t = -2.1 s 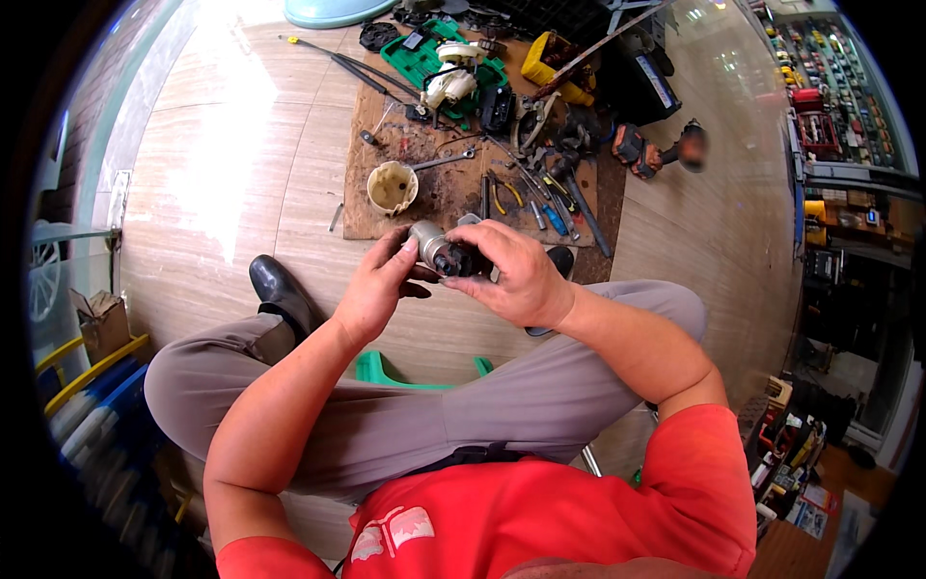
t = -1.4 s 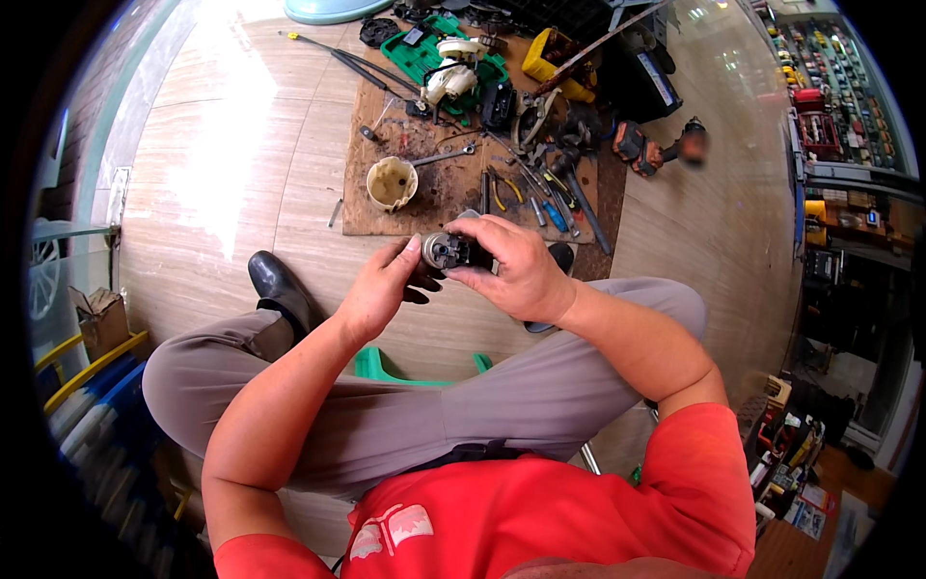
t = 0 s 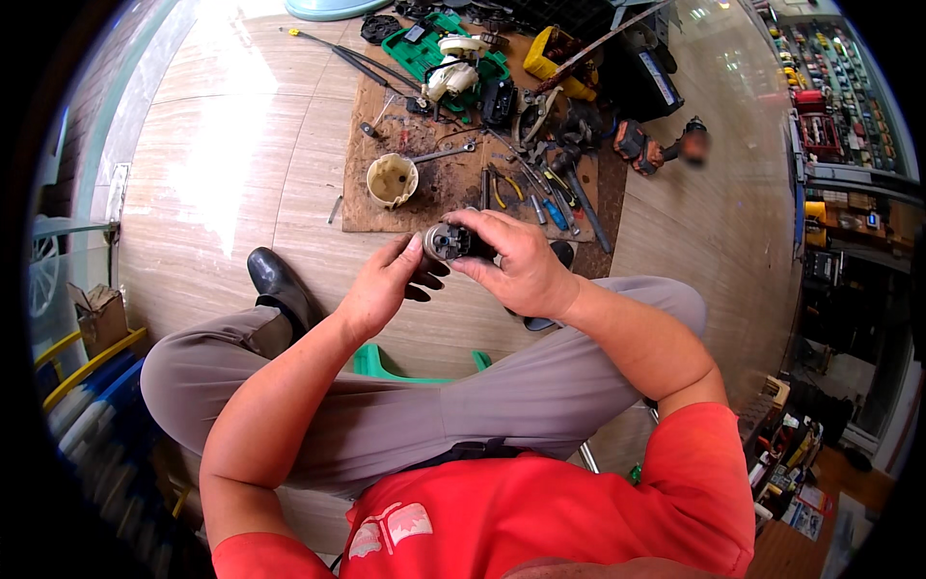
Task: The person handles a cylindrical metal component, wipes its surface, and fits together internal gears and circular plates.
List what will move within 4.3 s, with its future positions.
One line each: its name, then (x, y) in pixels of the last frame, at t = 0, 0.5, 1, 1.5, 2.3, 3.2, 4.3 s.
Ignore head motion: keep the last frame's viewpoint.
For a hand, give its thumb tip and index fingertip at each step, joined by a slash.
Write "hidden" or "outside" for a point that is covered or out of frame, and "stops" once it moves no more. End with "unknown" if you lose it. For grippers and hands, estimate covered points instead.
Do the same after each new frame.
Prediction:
right hand: (458, 266)/(451, 219) (457, 268)/(450, 222) (459, 261)/(455, 214) (461, 248)/(457, 208) (463, 248)/(456, 208) (459, 264)/(454, 214) (455, 275)/(453, 232)

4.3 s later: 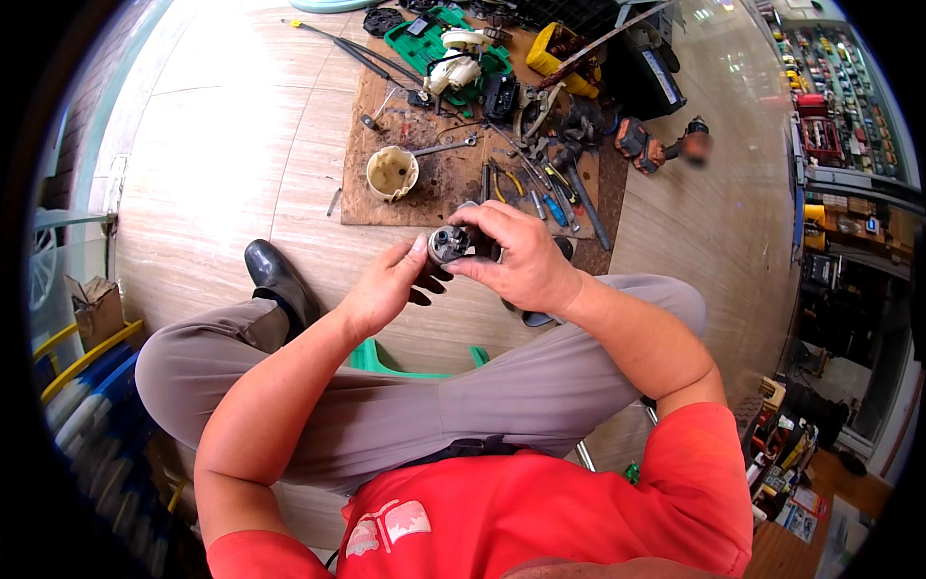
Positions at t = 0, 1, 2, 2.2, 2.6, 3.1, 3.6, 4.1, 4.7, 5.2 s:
cylindrical metal fuel pump with black end: (451, 243) (451, 244) (476, 235) (478, 232) (502, 215) (492, 217) (477, 228) (474, 209) (465, 206) (462, 208)
left hand: (421, 237)/(441, 257) (421, 235)/(441, 252) (436, 243)/(460, 272) (438, 244)/(463, 270) (446, 252)/(467, 271) (447, 249)/(466, 265) (450, 249)/(458, 251) (426, 231)/(441, 245) (414, 229)/(430, 230) (412, 230)/(427, 223)
right hand: (456, 269)/(455, 225) (456, 269)/(452, 222) (493, 194)/(464, 213) (495, 193)/(466, 210) (515, 182)/(489, 199) (514, 180)/(489, 193) (503, 188)/(486, 200) (508, 182)/(494, 190) (494, 195)/(491, 185) (482, 217)/(483, 184)

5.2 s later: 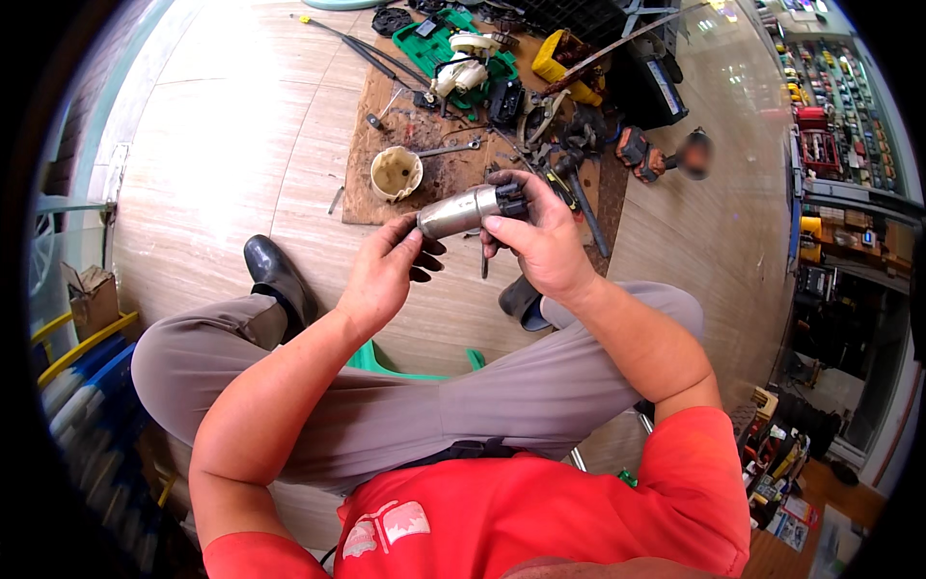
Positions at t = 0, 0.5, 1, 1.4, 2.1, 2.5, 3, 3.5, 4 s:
cylindrical metal fuel pump with black end: (469, 210) (463, 227) (453, 253) (446, 261) (449, 272) (449, 269) (451, 271) (453, 261) (461, 234)
left hand: (418, 230)/(433, 224) (436, 254)/(438, 238) (458, 283)/(445, 239) (453, 285)/(445, 250) (445, 289)/(453, 247) (445, 285)/(448, 240) (439, 286)/(438, 238) (444, 284)/(433, 239) (459, 277)/(438, 241)
right hand: (490, 219)/(491, 187) (470, 249)/(471, 200) (457, 277)/(451, 232) (459, 282)/(447, 240) (460, 302)/(443, 265) (460, 297)/(443, 260) (459, 302)/(446, 259) (461, 287)/(449, 246) (490, 212)/(481, 201)

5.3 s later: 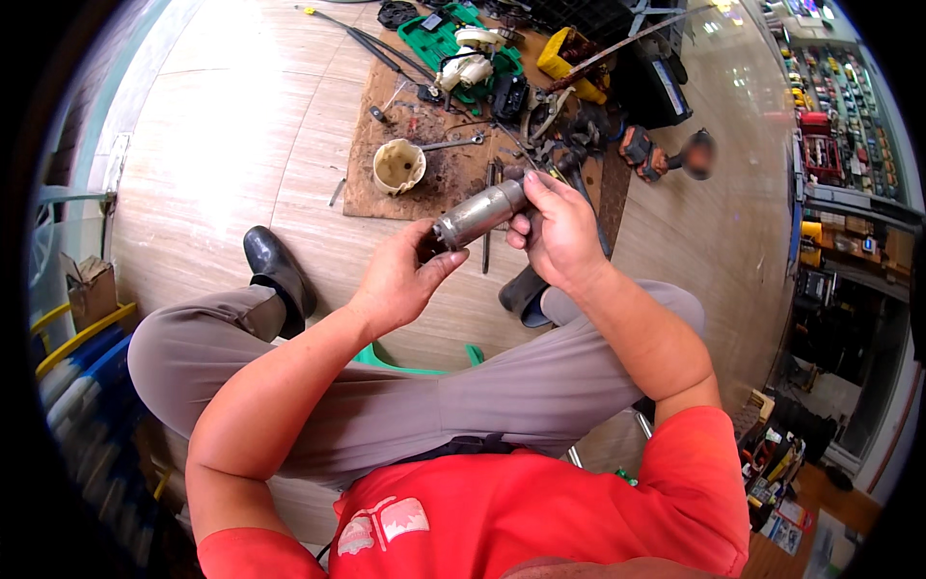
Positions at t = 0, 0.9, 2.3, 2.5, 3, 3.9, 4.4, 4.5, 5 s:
cylindrical metal fuel pump with black end: (482, 213) (483, 219) (484, 236) (484, 235) (486, 246) (493, 215) (480, 228) (491, 219) (720, 169)
left hand: (457, 258)/(448, 239) (465, 262)/(451, 241) (454, 250)/(455, 253) (451, 246)/(452, 250) (456, 267)/(455, 264) (449, 248)/(457, 232) (443, 253)/(452, 236) (431, 249)/(437, 238) (334, 206)/(324, 200)
right hand: (532, 172)/(512, 181) (527, 176)/(504, 187) (511, 194)/(488, 200) (514, 191)/(495, 198) (504, 198)/(495, 206) (521, 181)/(515, 175) (476, 229)/(486, 200) (483, 222)/(496, 191) (750, 188)/(757, 155)

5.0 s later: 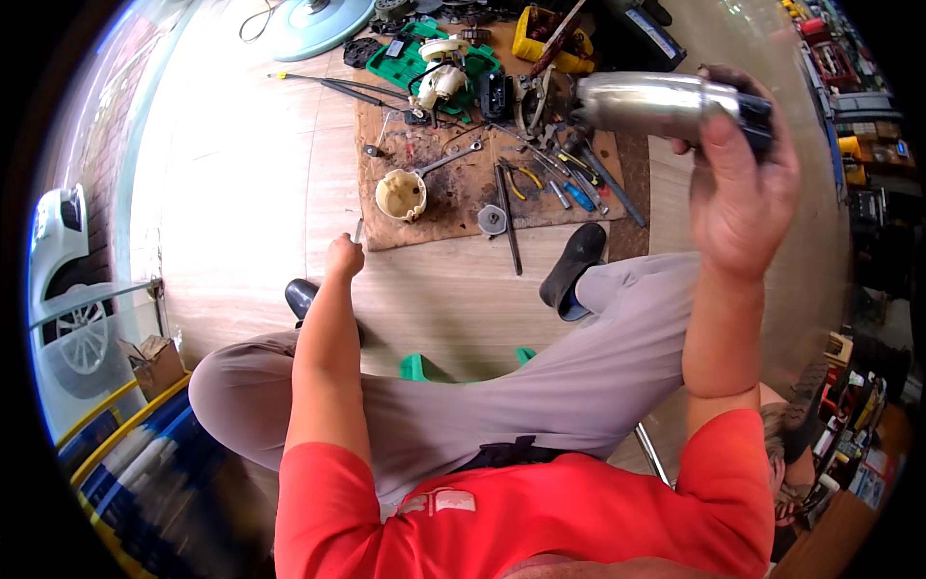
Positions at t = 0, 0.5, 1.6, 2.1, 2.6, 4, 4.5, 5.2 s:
cylindrical metal fuel pump with black end: (668, 109) (658, 126) (667, 122) (579, 184) (536, 134) hidden hidden (560, 214)
cream plastic cup-shaped housing: (401, 195) (401, 195) (436, 144) (459, 176) (451, 180) (468, 172) (465, 173) (457, 157)
left hand: (360, 246)/(351, 242) (360, 244)/(355, 242) (403, 169)/(405, 150) (415, 230)/(384, 152) (429, 255)/(389, 156) (439, 251)/(396, 147) (432, 240)/(403, 153) (411, 204)/(398, 148)
right hand: (709, 118)/(714, 73) (706, 136)/(699, 89) (695, 95)/(671, 84) (564, 111)/(553, 117) (522, 121)/(499, 137) (538, 116)/(513, 119) (535, 115)/(511, 127) (535, 117)/(510, 136)

